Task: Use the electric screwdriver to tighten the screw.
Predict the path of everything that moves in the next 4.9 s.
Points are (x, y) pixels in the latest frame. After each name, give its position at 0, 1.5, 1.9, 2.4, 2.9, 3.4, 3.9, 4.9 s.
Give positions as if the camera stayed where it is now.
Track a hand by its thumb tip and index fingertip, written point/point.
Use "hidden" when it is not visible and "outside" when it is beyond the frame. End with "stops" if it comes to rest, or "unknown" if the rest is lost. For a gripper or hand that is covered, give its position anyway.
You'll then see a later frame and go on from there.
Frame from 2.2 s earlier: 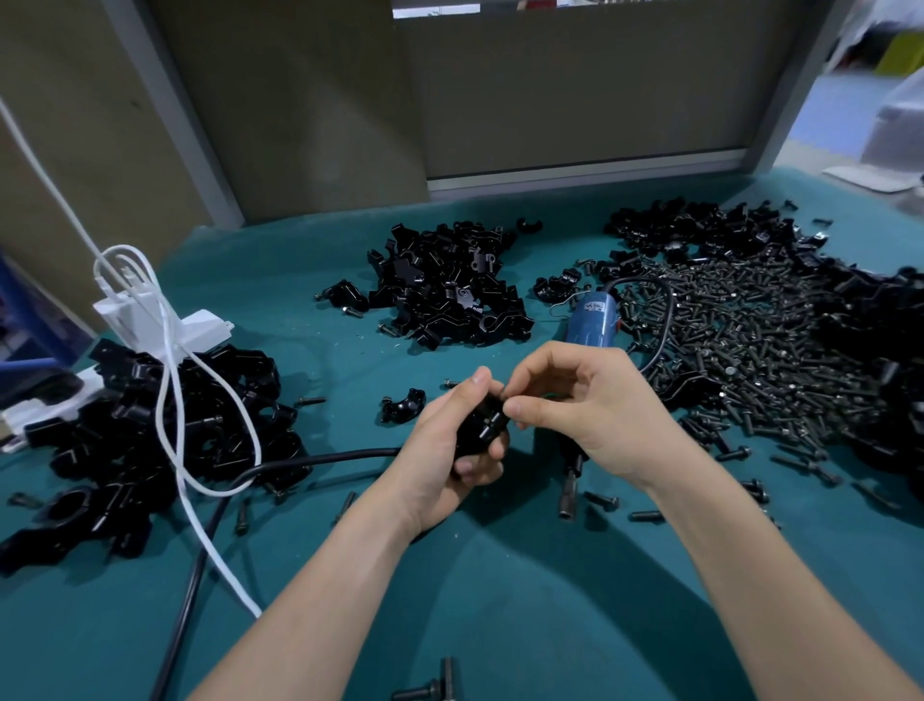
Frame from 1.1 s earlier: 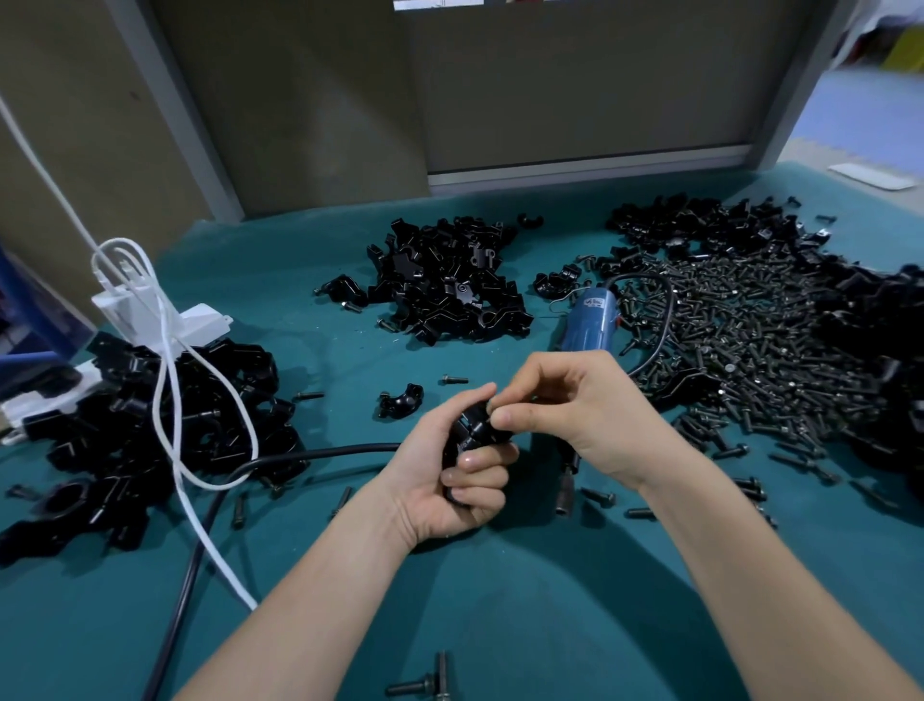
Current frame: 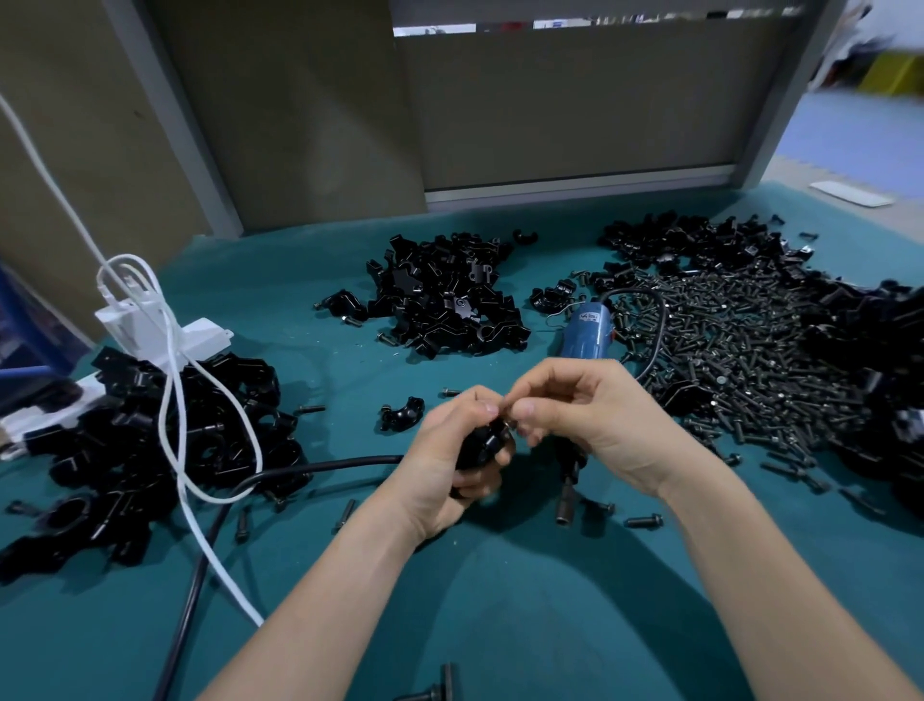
blue electric screwdriver: (585, 341) (639, 285) (645, 274) (639, 274) (653, 299) (649, 304) (652, 302) (643, 290)
black plastic clamp assembly: (484, 442) (464, 426) (470, 429) (470, 432) (489, 457) (509, 483) (496, 461) (452, 415)
left hand: (496, 407)/(502, 423) (476, 403)/(475, 414) (481, 407)/(481, 420) (486, 411)/(485, 417) unknown
right hand: (516, 414)/(511, 409) (662, 223)/(642, 235) (658, 215)/(639, 221) (653, 213)/(633, 222) (715, 210)/(674, 194) (700, 212)/(664, 197) (710, 221)/(678, 205) (683, 220)/(657, 230)

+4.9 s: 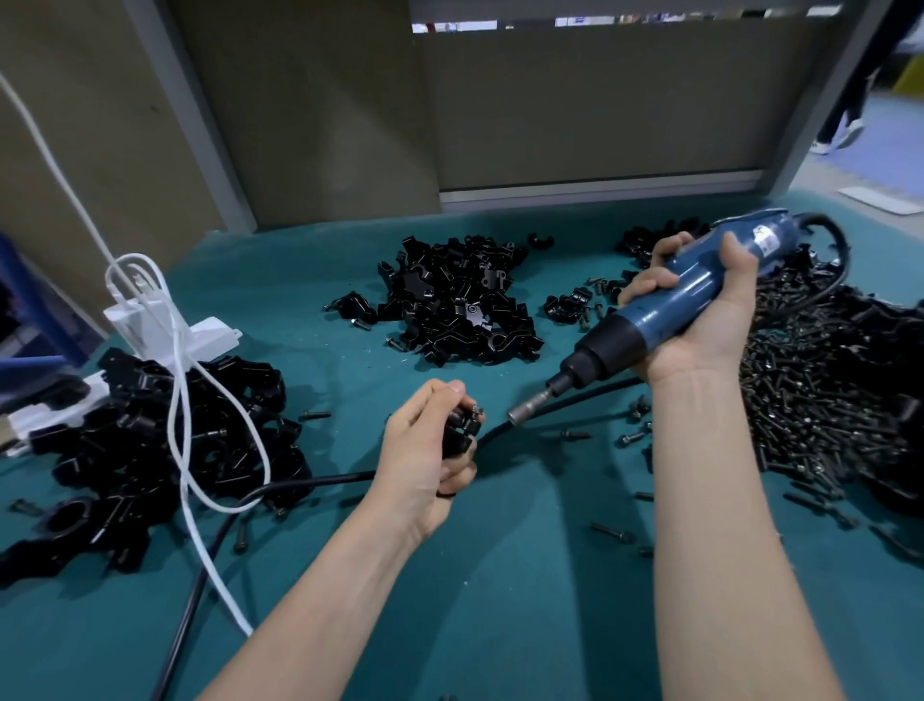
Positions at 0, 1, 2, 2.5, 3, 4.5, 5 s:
blue electric screwdriver: (666, 308) (668, 303) (654, 311) (653, 312) (605, 310) (652, 303) (654, 307)
black plastic clamp assembly: (459, 431) (468, 434) (476, 444) (480, 444) (478, 446) hidden hidden
left hand: (458, 385)/(462, 412) (464, 385)/(477, 415) (487, 402)/(496, 425) (496, 403)/(502, 430) (496, 402)/(500, 427) unknown
right hand: (711, 234)/(682, 243) (712, 219)/(678, 250) (691, 228)/(662, 257) (687, 233)/(662, 257) (627, 236)/(608, 257) (696, 236)/(662, 241) (719, 240)/(666, 236)

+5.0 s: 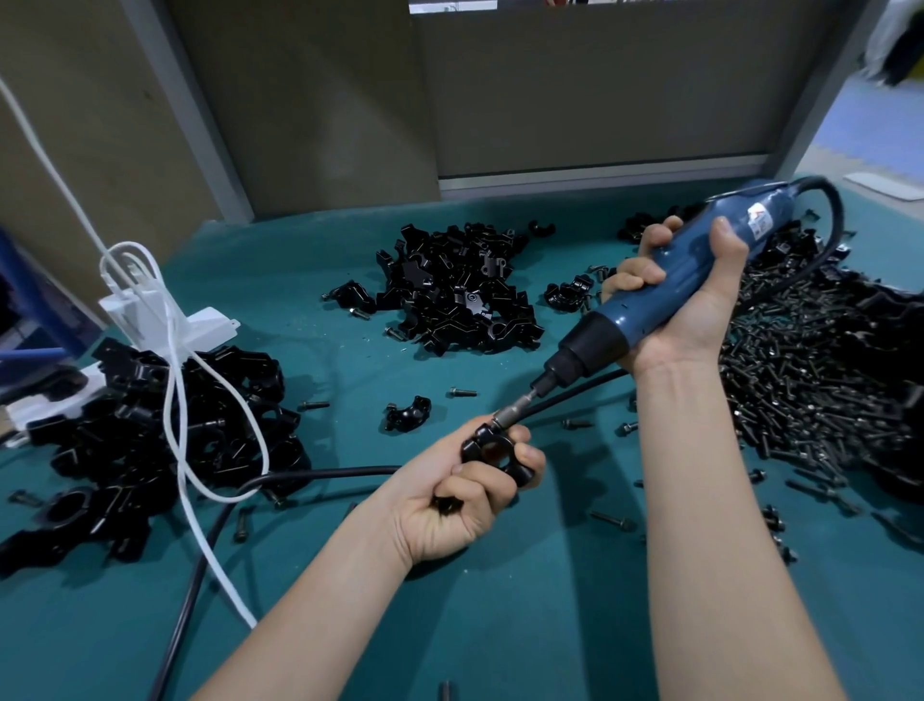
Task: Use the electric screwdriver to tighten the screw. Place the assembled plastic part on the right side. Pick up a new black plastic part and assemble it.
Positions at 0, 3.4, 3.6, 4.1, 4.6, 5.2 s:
blue electric screwdriver: (657, 292) (654, 335) stops
black plastic clamp half: hidden (662, 268) (690, 262) (675, 313) (547, 377) (520, 372)
black plastic clamp half: hidden hidden hidden (519, 310) (530, 401) (509, 385)
right hand: (724, 223)/(670, 220) (657, 271)/(681, 244) (687, 263)/(702, 227) (657, 317)/(670, 284) (557, 389)/(532, 359) (531, 401)/(537, 374)

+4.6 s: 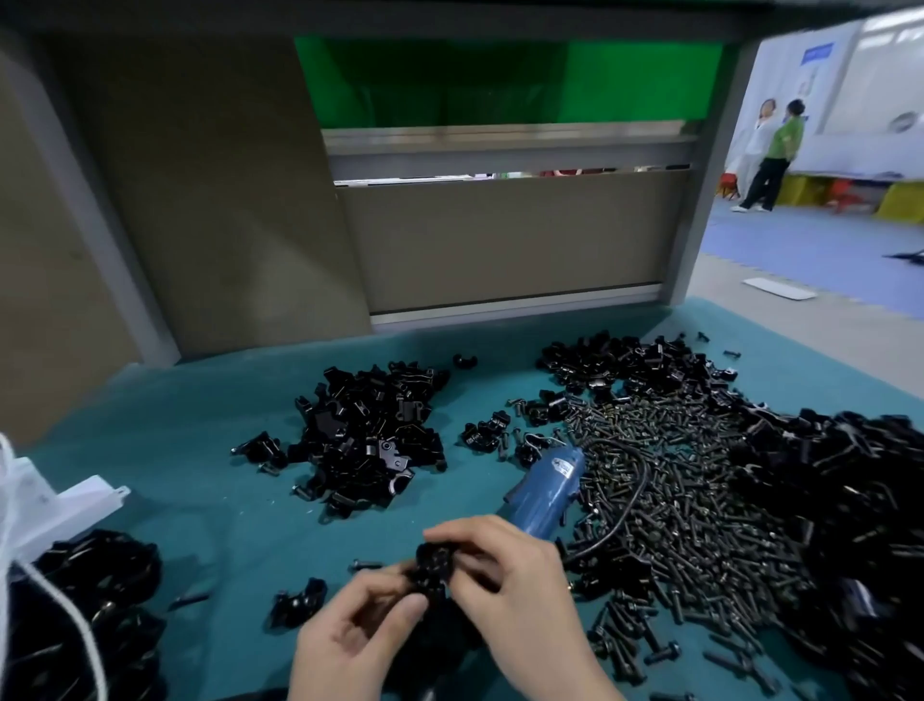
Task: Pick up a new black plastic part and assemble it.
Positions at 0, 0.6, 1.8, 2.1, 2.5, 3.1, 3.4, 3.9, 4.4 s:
black plastic clamp half: (437, 558) (408, 555) (438, 520) (425, 491) (398, 557) (408, 570) (407, 568) (410, 573) (418, 570)
black plastic clamp half: (426, 582) (396, 573) (371, 569) (379, 564) (389, 577) (399, 584) (398, 582) (399, 585) (407, 585)
left hand: (414, 608)/(414, 618) (428, 594)/(399, 548) (380, 562)/(373, 542) (400, 580)/(376, 545) (411, 591)/(384, 530) (414, 601)/(409, 550) (411, 597)/(406, 550) (424, 596)/(414, 557) (428, 599)/(413, 554)
right hand: (453, 566)/(417, 542) (424, 586)/(425, 556) (426, 524)/(419, 488) (413, 503)/(413, 482) (392, 550)/(381, 521) (402, 547)/(399, 536) (399, 547)/(396, 535) (399, 543)/(397, 544) (555, 472)/(538, 465)

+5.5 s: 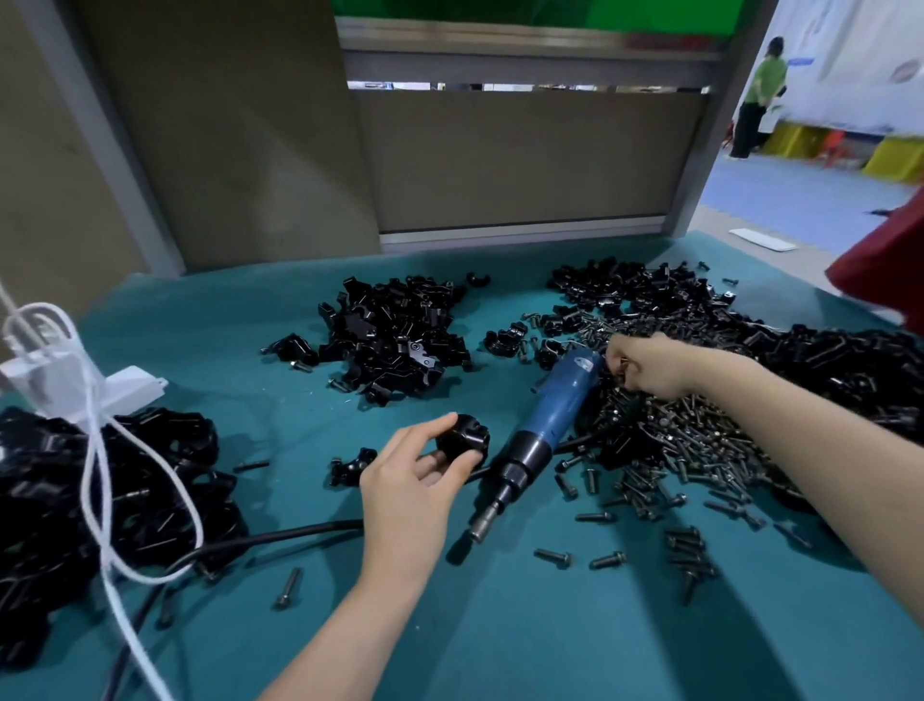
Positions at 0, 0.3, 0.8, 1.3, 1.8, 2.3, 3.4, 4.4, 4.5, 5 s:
black plastic clamp half: (466, 434) (469, 434) (470, 435) (473, 441) (474, 435) (465, 425) (471, 393) (471, 430) stops
dark metal screw: hidden (522, 389) (487, 422) (481, 416) (475, 411) (469, 406) (488, 390) hidden hidden (475, 417)
left hand: (478, 453)/(465, 415) (481, 455)/(468, 416) (479, 458)/(468, 420) (481, 459)/(471, 426) (474, 455)/(451, 414) (466, 451)/(460, 423) (469, 449)/(440, 400) (466, 453)/(459, 420) stops
right hand: (641, 374)/(620, 374) (525, 378)/(521, 367) (474, 410)/(486, 393) (456, 419)/(479, 414) (452, 411)/(469, 422) (468, 406)/(450, 410) (485, 405)/(474, 381) (485, 445)/(460, 412) (485, 446)/(456, 402) (673, 420)/(662, 400)

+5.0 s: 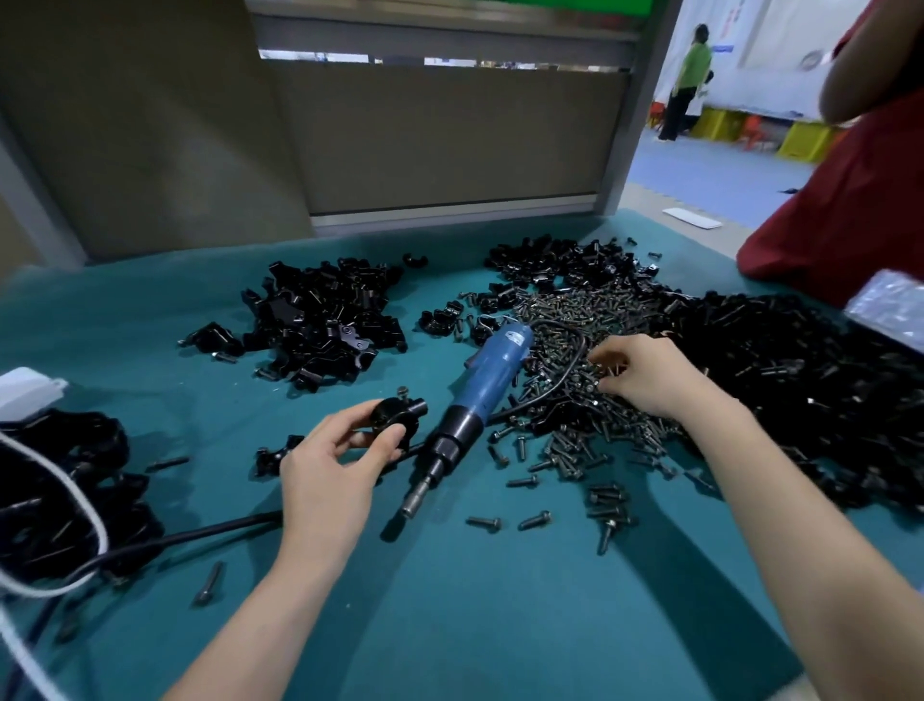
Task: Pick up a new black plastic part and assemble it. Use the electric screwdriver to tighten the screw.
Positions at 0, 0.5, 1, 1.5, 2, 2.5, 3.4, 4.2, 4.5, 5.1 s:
blue electric screwdriver: (479, 393) (479, 393) (479, 393) (479, 393) (479, 393) (479, 393) (477, 394) (517, 300) (519, 293) (528, 294)
black plastic clamp half: (400, 412) (400, 413) (406, 414) (383, 436) (409, 414) (411, 407) (350, 421) (344, 430) (347, 427) (361, 436)
black plastic clamp half: (391, 423) (391, 424) (396, 426) (375, 443) (399, 427) (397, 417) (339, 433) (368, 443) (368, 440) (384, 457)
dark metal screw: (403, 395) (404, 395) (408, 396) (411, 396) (415, 396) (404, 399) (383, 406) (378, 419) (378, 417) (397, 428)
dark metal screw: hidden hidden (458, 399) (422, 408) (389, 417) (393, 397) (344, 401) (334, 408) (335, 402) (360, 411)
left hand: (402, 429)/(390, 403) (404, 430)/(390, 402) (410, 430)/(396, 400) (404, 443)/(398, 432) (408, 432)/(400, 407) (420, 418)/(395, 372) (379, 396)/(379, 420) (360, 408)/(379, 430) (359, 403)/(382, 434) (385, 415)/(385, 451)
right hand: (598, 386)/(588, 368) (568, 451)/(560, 448) (468, 390)/(446, 394) (393, 424)/(377, 424) (387, 369)/(401, 363) (393, 385)/(391, 405) (453, 373)/(530, 327) (527, 238)/(514, 250) (550, 252)/(524, 262) (540, 234)/(532, 245)

